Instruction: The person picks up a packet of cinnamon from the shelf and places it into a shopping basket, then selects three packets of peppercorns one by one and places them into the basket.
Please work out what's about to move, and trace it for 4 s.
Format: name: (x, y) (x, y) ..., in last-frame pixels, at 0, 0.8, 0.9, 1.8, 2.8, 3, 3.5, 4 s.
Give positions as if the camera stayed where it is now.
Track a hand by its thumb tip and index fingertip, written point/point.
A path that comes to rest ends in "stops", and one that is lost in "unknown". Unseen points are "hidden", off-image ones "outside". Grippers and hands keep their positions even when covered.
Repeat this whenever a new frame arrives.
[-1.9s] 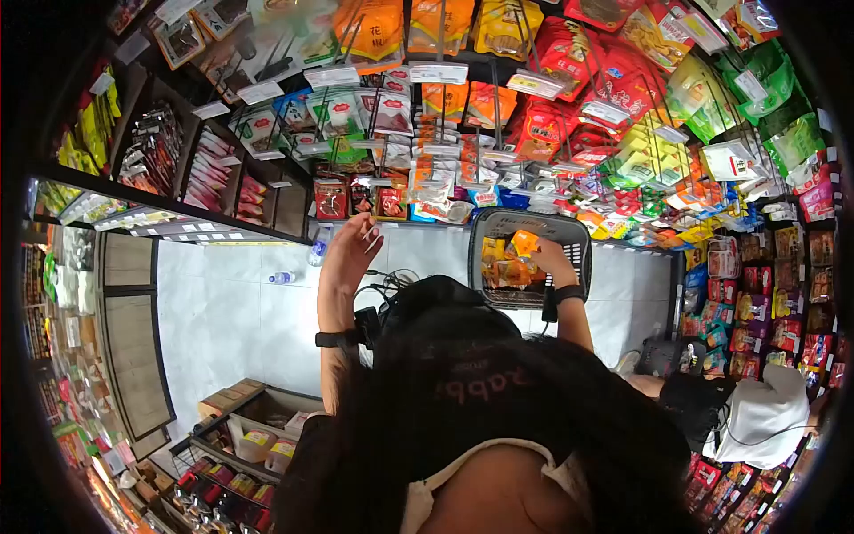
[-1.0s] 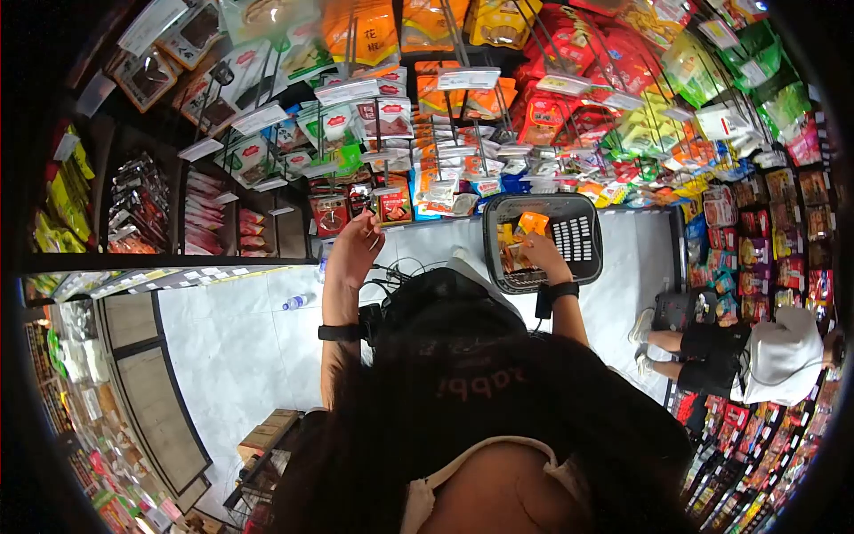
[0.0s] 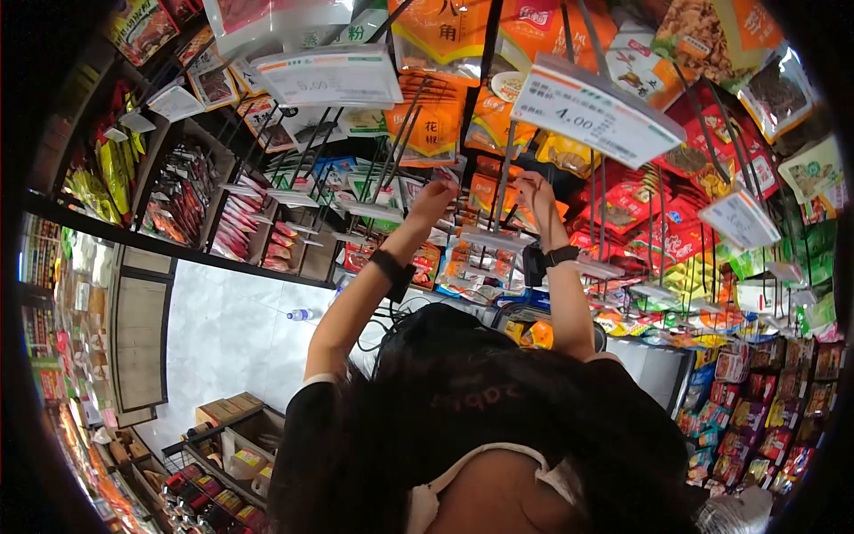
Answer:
orange cinnamon packet: (498, 128) hidden hidden (500, 173) (487, 250) (481, 268) (472, 328) (518, 356)
left hand: (453, 190)/(457, 188) (470, 162)/(467, 146) (471, 163)/(467, 149) (478, 166)/(476, 167) (451, 264)/(451, 262) (442, 290)/(443, 288) (441, 353)/(443, 353) (524, 383)/(522, 382)
right hand: (518, 179)/(518, 174) (507, 145)/(507, 144) (505, 146)/(505, 144) (523, 173)/(516, 175) (498, 279)/(494, 271) (486, 309)/(483, 297) (485, 381)/(485, 372) (561, 389)/(552, 383)

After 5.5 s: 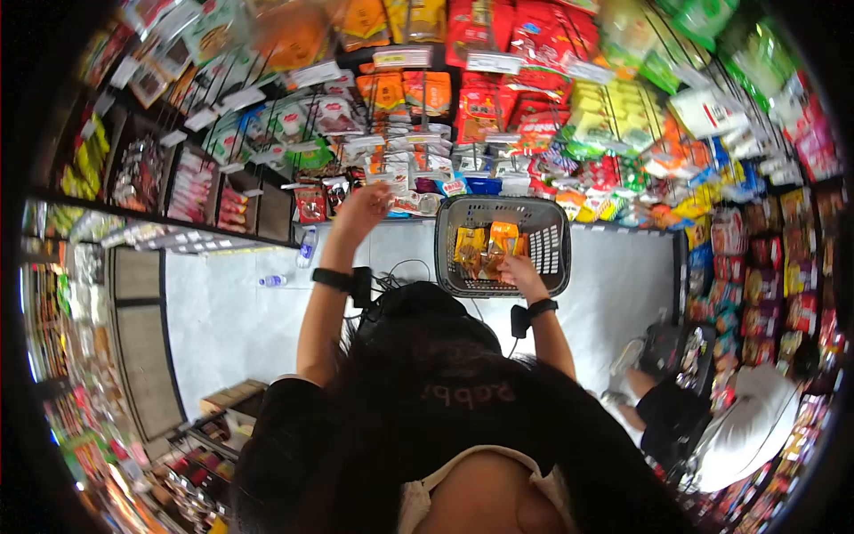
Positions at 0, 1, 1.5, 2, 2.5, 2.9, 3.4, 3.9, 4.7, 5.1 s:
orange peppercorn packet: (292, 41) (292, 41) (292, 41) (292, 41) (292, 41) (292, 41) (292, 60) (276, 68) (261, 105) (255, 112)
left hand: (376, 193)/(385, 187) (277, 196)/(277, 196) (255, 142)/(257, 140) (250, 142)/(255, 140) (258, 95)/(267, 92) (269, 73)/(276, 66) (278, 82)/(280, 75) (263, 88)/(265, 83) (250, 122)/(252, 116) (245, 134)/(247, 129)
right hand: (505, 255)/(504, 263) (456, 230)/(456, 234) (407, 210)/(414, 210) (349, 172)/(359, 174) (317, 83)/(321, 82) (313, 68)/(326, 54) (313, 74)/(327, 71) (277, 83)/(288, 74) (269, 121)/(278, 110) (262, 131)/(271, 119)

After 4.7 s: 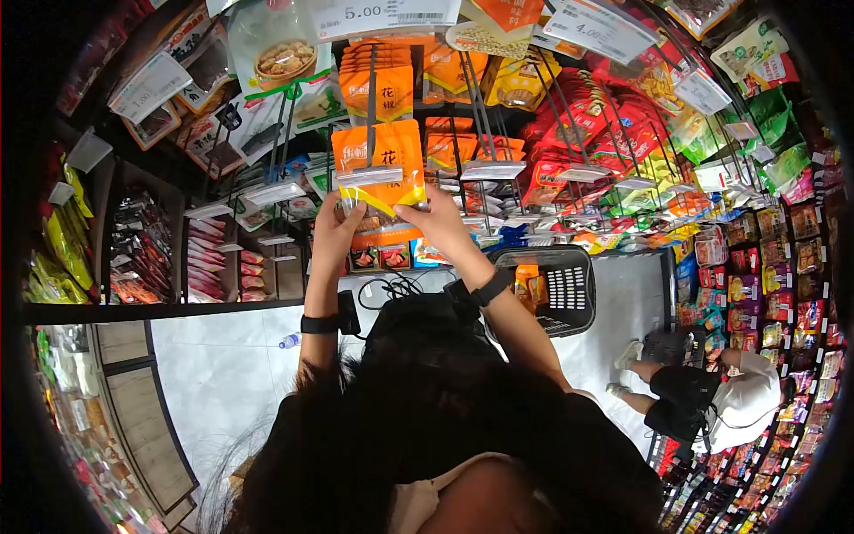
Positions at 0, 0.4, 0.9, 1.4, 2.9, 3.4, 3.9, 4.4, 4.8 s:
orange peppercorn packet: (380, 183) (382, 194) (385, 207) (462, 258) (534, 274) (550, 281) (538, 297) (533, 285) (503, 310)
left hand: (362, 205)/(356, 194) (365, 226)/(360, 216) (373, 244)/(361, 235) (444, 290)/(438, 282) (607, 312)/(603, 296) (621, 311)/(617, 300) (595, 312)/(587, 313) (572, 310)/(567, 303) (558, 325)/(555, 323)
right hand: (399, 210)/(403, 193) (405, 229)/(409, 211) (414, 250)/(419, 226) (509, 289)/(514, 278) (620, 312)/(612, 303) (628, 317)/(619, 314) (613, 326)/(604, 324) (607, 319)/(603, 326) (568, 330)/(568, 336)

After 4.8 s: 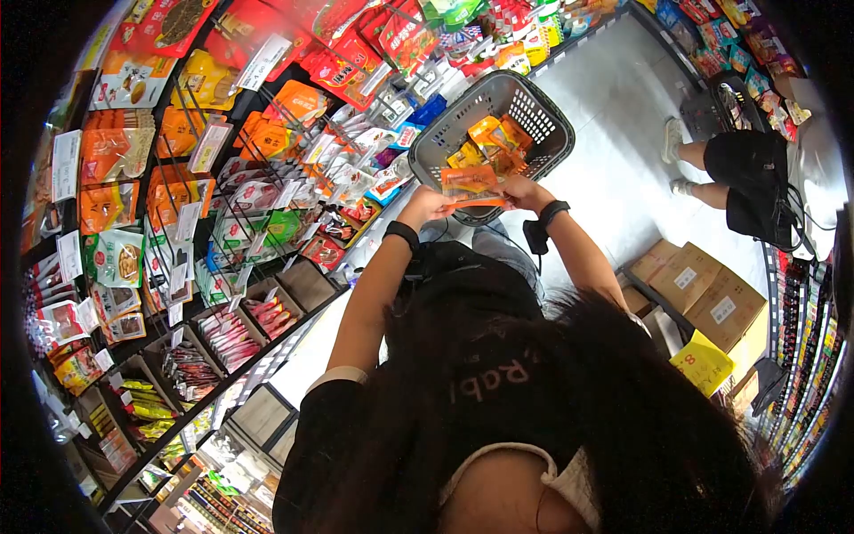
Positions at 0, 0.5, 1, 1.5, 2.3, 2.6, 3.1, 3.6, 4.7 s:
orange peppercorn packet: (472, 187) (495, 158) stops
left hand: (456, 196)/(455, 195) (460, 198)/(454, 192) (454, 185)/(454, 184) (379, 175)/(389, 166) (270, 258)/(274, 248) (255, 264)/(258, 257) (235, 268)/(237, 267) (213, 270)/(213, 268) (167, 244)/(167, 234)
right hand: (489, 187)/(496, 192) (500, 179)/(505, 188) (501, 178)/(506, 187) (506, 172)/(507, 180) (434, 148)/(438, 152) (390, 171)/(397, 171) (310, 192)/(322, 189) (249, 207)/(258, 204) (187, 204)/(191, 193)

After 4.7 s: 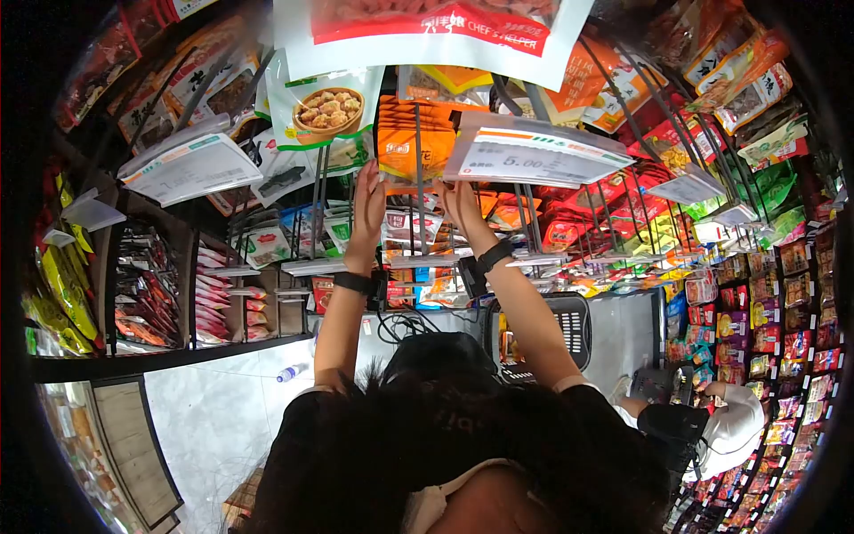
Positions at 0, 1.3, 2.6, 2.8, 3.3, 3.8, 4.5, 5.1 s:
orange peppercorn packet: (414, 155) (413, 215) (404, 269) (418, 272) (503, 322) (550, 329) (507, 361) (508, 334)
left hand: (382, 179)/(376, 163) (400, 235)/(391, 219) (418, 312)/(408, 305) (429, 318)/(424, 304) (533, 351)/(526, 341) (603, 342)/(596, 342) (575, 362)/(570, 364) (572, 352)/(565, 348)
right hand: (434, 180)/(440, 175) (429, 240)/(429, 223) (445, 317)/(443, 300) (465, 323)/(462, 308) (561, 361)/(560, 350) (614, 368)/(614, 360) (587, 374)/(583, 369) (577, 373)/(577, 378)

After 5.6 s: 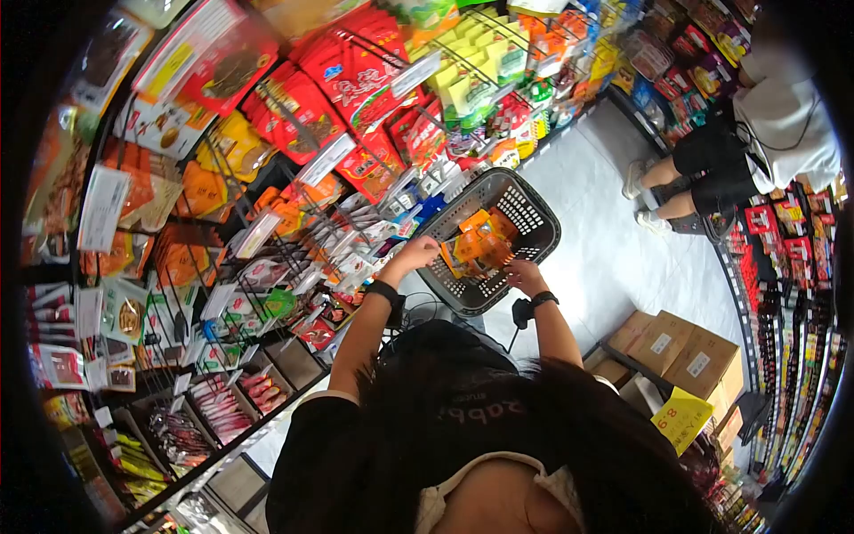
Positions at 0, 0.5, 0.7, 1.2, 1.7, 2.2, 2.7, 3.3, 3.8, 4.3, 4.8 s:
orange peppercorn packet: (187, 260) (187, 260) (187, 260) (187, 260) (187, 260) (187, 260) (187, 260) (187, 260) (199, 278) (197, 289) (208, 305)
left hand: (438, 250)/(437, 249) (319, 299)/(320, 295) (304, 318)/(304, 314) (275, 345)/(279, 341) (251, 338)/(256, 332) (231, 354)/(235, 347) (206, 325)/(206, 315) (181, 302)/(179, 292) (187, 296)/(188, 288) (188, 304)/(185, 297) (199, 319)/(195, 311)
right hand: (513, 262)/(509, 262) (523, 229)/(521, 231) (472, 223)/(470, 221) (399, 267)/(403, 255) (378, 297)/(384, 281) (301, 319)/(304, 309) (225, 302)/(230, 299) (208, 262)/(210, 242) (190, 271)/(190, 262) (189, 289)/(193, 280) (198, 306)/(202, 293)

